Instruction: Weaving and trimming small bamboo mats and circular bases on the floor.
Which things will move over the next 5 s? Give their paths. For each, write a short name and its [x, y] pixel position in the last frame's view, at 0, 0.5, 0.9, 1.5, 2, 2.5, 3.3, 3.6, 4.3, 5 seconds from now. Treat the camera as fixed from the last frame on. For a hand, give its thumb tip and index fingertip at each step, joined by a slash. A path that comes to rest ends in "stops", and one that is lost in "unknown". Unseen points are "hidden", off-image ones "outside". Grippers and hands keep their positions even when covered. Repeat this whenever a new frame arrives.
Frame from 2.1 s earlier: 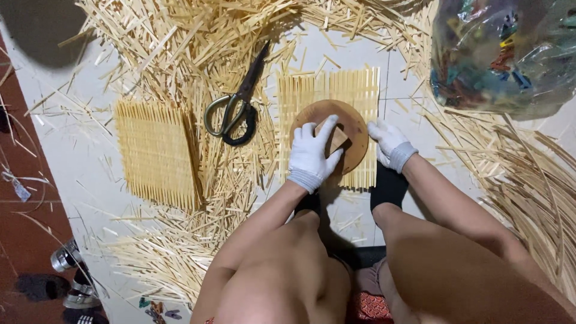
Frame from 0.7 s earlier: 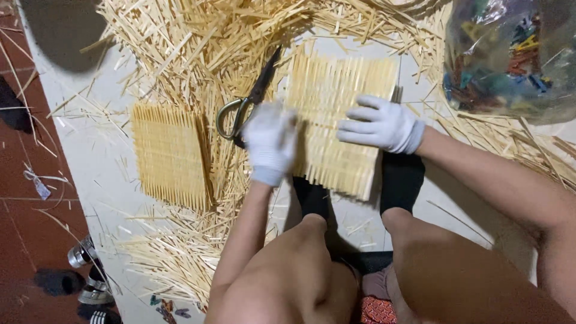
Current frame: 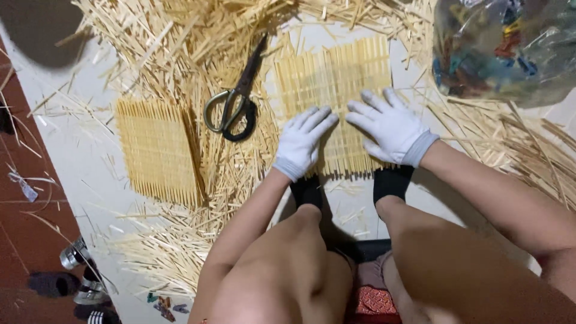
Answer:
left hand: [316, 140]/[334, 114] [329, 154]/[332, 112] [348, 156]/[338, 112] [353, 155]/[346, 117] [351, 149]/[349, 112] [327, 121]/[334, 105] [314, 114]/[294, 101] [321, 118]/[331, 95] stops
right hand: [366, 145]/[349, 114] [352, 153]/[348, 111] [349, 158]/[354, 102] [353, 167]/[355, 105] [317, 85]/[322, 60] [362, 101]/[382, 88] [366, 104]/[387, 88] [361, 92]/[386, 75] outside outside

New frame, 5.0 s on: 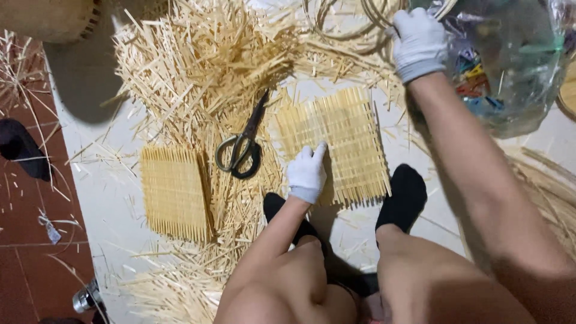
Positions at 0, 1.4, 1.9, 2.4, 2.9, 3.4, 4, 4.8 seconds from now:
thin bamboo ring: [405, 7] [296, 73] [255, 145] [331, 157] [333, 149] [331, 141] [334, 137] [340, 164]
bunch of thin bamboo rings: [409, 5] [316, 48] [338, 43] [352, 40] stops
left hand: [317, 161]/[324, 144] [284, 126]/[289, 118] [207, 147]/[217, 147] [283, 156]/[288, 140] [291, 155]/[285, 139] [296, 152]/[289, 139] [299, 147]/[291, 132] [304, 171]/[300, 146]
right hand: [387, 31]/[399, 25] [366, 92]/[360, 90] [417, 3]/[413, 1] [347, 116]/[345, 107] [363, 127]/[366, 117] [361, 121]/[361, 112] [363, 120]/[362, 110] [372, 151]/[374, 139]

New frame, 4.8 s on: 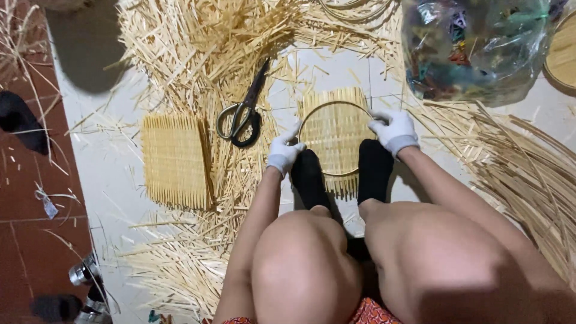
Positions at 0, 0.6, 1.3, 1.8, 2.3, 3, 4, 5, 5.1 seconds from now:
woven bamboo mat: [336, 141] [336, 141] [336, 138] [335, 142] [335, 141] [335, 143] [337, 156] [338, 145] [344, 136]
thin bamboo ring: [338, 139] [339, 144] [339, 136] [337, 139] [338, 137] [337, 139] [339, 152] [345, 143] [350, 135]
left hand: [304, 147]/[299, 122] [312, 121]/[316, 106] [313, 113]/[331, 96] [329, 104]/[330, 101] [330, 98]/[330, 98] [307, 125]/[313, 112] [305, 134]/[298, 126] [333, 174]/[330, 179] [324, 150]/[320, 157]
right hand: [370, 124]/[371, 113] [353, 113]/[356, 102] [354, 110]/[342, 99] [337, 99]/[343, 100] [337, 95]/[340, 103] [319, 104]/[313, 93] [313, 117]/[326, 123] [313, 102]/[326, 110] [340, 84]/[349, 101]

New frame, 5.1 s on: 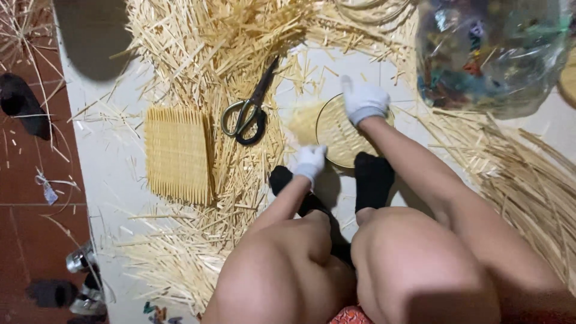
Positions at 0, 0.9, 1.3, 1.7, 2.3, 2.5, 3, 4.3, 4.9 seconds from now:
round wooden mold with block handle: hidden hidden hidden hidden hidden [343, 111] [349, 86] [348, 104] [361, 60]
woven bamboo mat: [347, 131] [345, 149] [347, 146] [345, 147] [348, 144] [342, 104] [361, 83] [350, 96] [366, 52]
thin bamboo ring: [353, 131] [346, 147] [348, 145] [346, 146] [350, 144] [344, 102] hidden hidden hidden
left hand: [325, 145]/[321, 152] [329, 118]/[334, 108] [329, 116]/[335, 112] [316, 138]/[314, 133] [316, 133]/[308, 124] [310, 126]/[302, 107] [327, 117]/[340, 93] [325, 162]/[321, 147] [323, 164]/[327, 154]
right hand: [345, 78]/[353, 96] [344, 107]/[351, 112] [346, 105]/[352, 109] [345, 106]/[351, 112] [351, 102]/[358, 110] [386, 71]/[379, 66] [358, 110]/[365, 83] [371, 120]/[383, 101] [333, 86]/[363, 33]

